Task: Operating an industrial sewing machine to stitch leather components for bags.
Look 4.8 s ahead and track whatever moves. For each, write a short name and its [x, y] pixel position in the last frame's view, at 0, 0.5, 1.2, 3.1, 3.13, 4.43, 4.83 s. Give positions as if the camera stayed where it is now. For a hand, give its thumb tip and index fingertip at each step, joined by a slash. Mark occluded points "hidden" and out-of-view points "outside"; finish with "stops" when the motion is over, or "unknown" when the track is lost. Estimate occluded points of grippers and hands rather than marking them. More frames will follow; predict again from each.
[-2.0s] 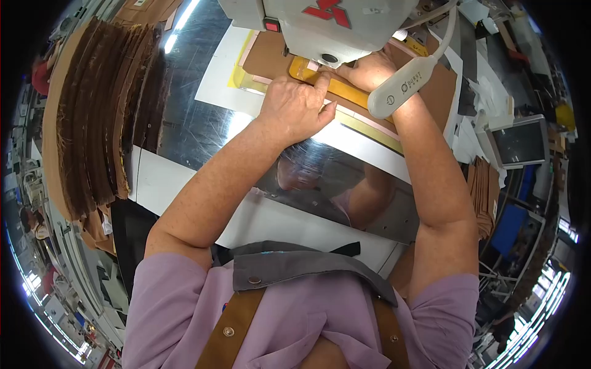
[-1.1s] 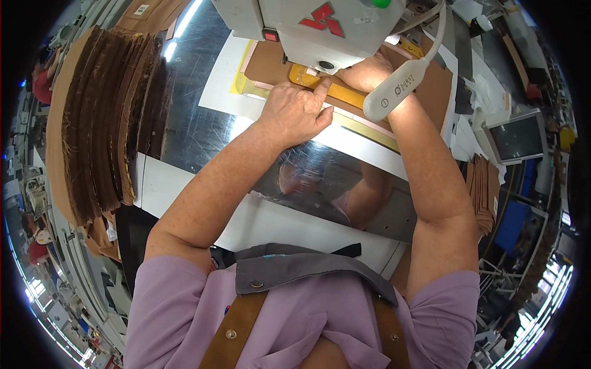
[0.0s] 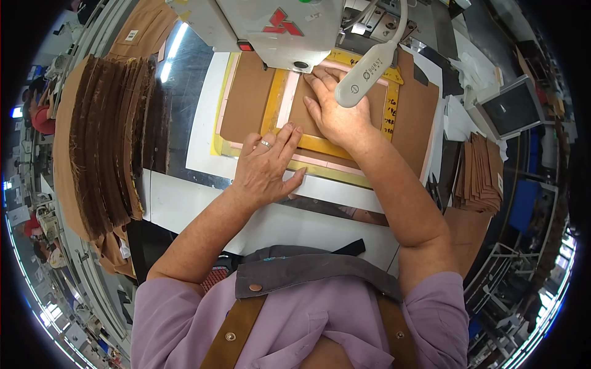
small brown fabric pocket piece with white label: [337, 108] [335, 118] [334, 116] [324, 109] [320, 112] [292, 135] [302, 139]
black-handled thread snips: [434, 189] [434, 189] [434, 189] [434, 189] [434, 189] [435, 195] [338, 93]
left hand: [300, 169]/[298, 129] [297, 183]/[296, 142] [294, 182]/[294, 141] [299, 120]/[285, 101] [301, 111]/[286, 96] [275, 106]/[265, 121] [283, 113]/[272, 126]
right hand: [310, 100]/[313, 77] [305, 113]/[309, 89] [303, 113]/[305, 87] [333, 128]/[336, 127] [329, 134]/[332, 133] [437, 191]/[440, 184] [339, 100]/[342, 91]

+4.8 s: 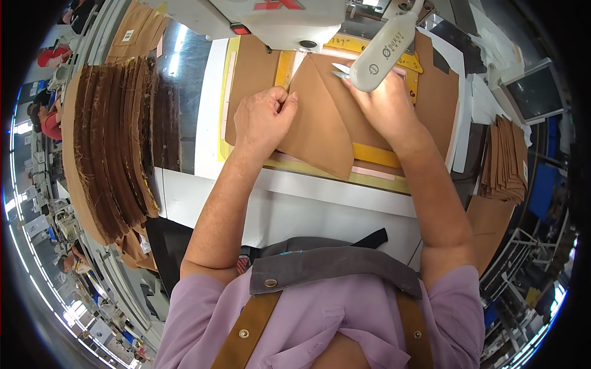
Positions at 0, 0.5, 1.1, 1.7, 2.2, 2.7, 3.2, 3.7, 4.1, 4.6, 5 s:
small brown fabric pocket piece with white label: [316, 125] [312, 124] [303, 120] [310, 121] [325, 120] [333, 120] stops
black-handled thread snips: [351, 73] [329, 63] [327, 61] [324, 61] stops
left hand: [293, 98]/[282, 113] [289, 101]/[279, 116] [279, 89]/[269, 105] [284, 93]/[273, 110] [307, 100]/[287, 115] [312, 69]/[297, 81] [306, 73]/[300, 79] [303, 75]/[297, 84] stops
right hand: [353, 81]/[355, 70] [328, 67]/[326, 55] [324, 65]/[325, 55] [329, 70]/[325, 61] [333, 70]/[322, 54] [331, 68]/[325, 55] [331, 74]/[325, 57] [332, 72]/[328, 59] [326, 69]/[327, 59] [328, 73]/[324, 60] [329, 75]/[323, 60]

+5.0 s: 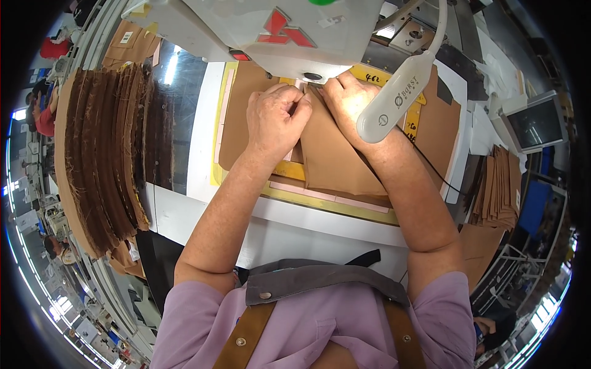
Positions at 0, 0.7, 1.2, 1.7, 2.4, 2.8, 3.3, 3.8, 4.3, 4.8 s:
small brown fabric pocket piece with white label: [333, 149] [336, 151] [335, 151] [334, 152] [336, 153] [337, 154] [336, 155] [340, 157] [340, 159] [348, 158]
black-handled thread snips: [324, 88] [325, 89] [325, 89] [327, 93] [325, 93] [326, 94] [324, 97] stops
left hand: [306, 103]/[298, 111] [304, 106]/[294, 114] [303, 110]/[293, 118] [297, 111]/[287, 120] [301, 111]/[290, 120] [299, 114]/[290, 123] [299, 114]/[289, 124] [305, 123]/[294, 133] [309, 128]/[296, 139] [334, 131]/[325, 136]
right hand: [331, 100]/[327, 84] [328, 98]/[327, 84] [332, 98]/[327, 84] [327, 102]/[328, 90] [331, 102]/[328, 91] [328, 99]/[333, 91] [323, 100]/[329, 93] stops

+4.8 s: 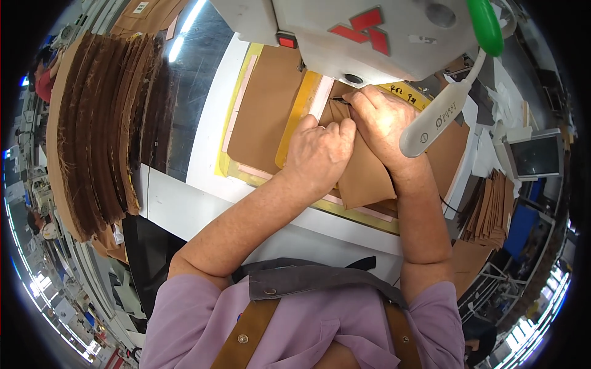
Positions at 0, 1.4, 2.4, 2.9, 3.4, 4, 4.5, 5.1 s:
small brown fabric pocket piece with white label: [360, 164] [360, 141] [360, 138] [362, 141] [353, 138] stops
black-handled thread snips: [346, 102] [415, 180] [427, 168] [426, 165] [367, 130] [365, 99] [368, 101] [371, 104]
left hand: [349, 135]/[340, 139] [350, 155]/[359, 114] [320, 91]/[319, 84] [315, 98]/[315, 96] [329, 111]/[329, 107] [328, 127]/[319, 117] [322, 86]/[313, 83] [338, 99]/[333, 84]
right hand: [357, 110]/[351, 99] [384, 185]/[408, 154] [411, 159]/[418, 161] [411, 157]/[419, 155] [361, 113]/[364, 95] [345, 92]/[351, 87] [348, 96]/[351, 88] [347, 96]/[350, 89]

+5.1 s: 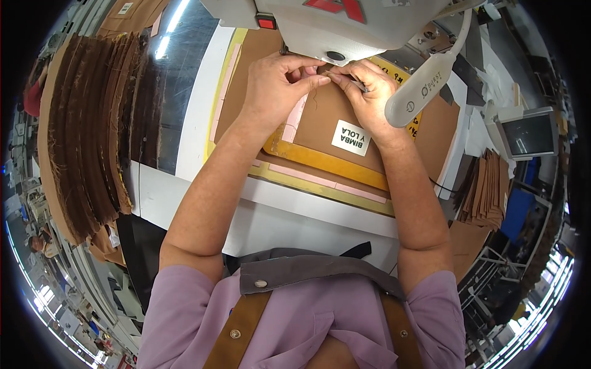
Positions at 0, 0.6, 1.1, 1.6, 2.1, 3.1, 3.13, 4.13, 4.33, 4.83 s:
black-handled thread snips: [358, 85] [358, 86] [359, 84] [361, 81] [363, 82] [362, 82] [362, 82] [366, 85] stops
left hand: [324, 82]/[319, 68] [322, 74]/[318, 69] [325, 80]/[322, 76] [314, 82]/[314, 75] [320, 72]/[322, 67] [315, 68]/[316, 68] [315, 68]/[316, 67] [324, 76]/[320, 71] stops

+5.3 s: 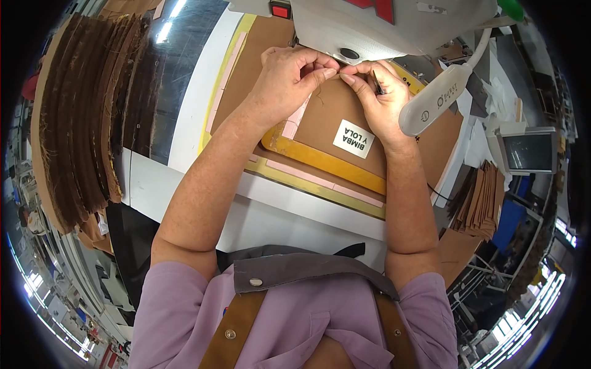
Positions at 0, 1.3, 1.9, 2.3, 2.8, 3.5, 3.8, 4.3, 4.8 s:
black-handled thread snips: [378, 87] [375, 85] [375, 85] [362, 81] [353, 76] [338, 96] [340, 101] [339, 107] [342, 112]
left hand: [334, 72]/[333, 71] [331, 78]/[330, 73] [333, 77]/[330, 73] [323, 67]/[319, 64] [323, 95]/[321, 78] [321, 125]/[318, 95] [316, 152]/[316, 119] [316, 146]/[319, 106] [262, 71]/[272, 45]
right hand: [344, 77]/[343, 69] [342, 77]/[343, 70] [343, 76]/[343, 69] [344, 75]/[348, 65] [347, 73]/[345, 61] [329, 95]/[330, 66] [330, 93]/[332, 66] [330, 102]/[330, 69] [327, 105]/[329, 71]

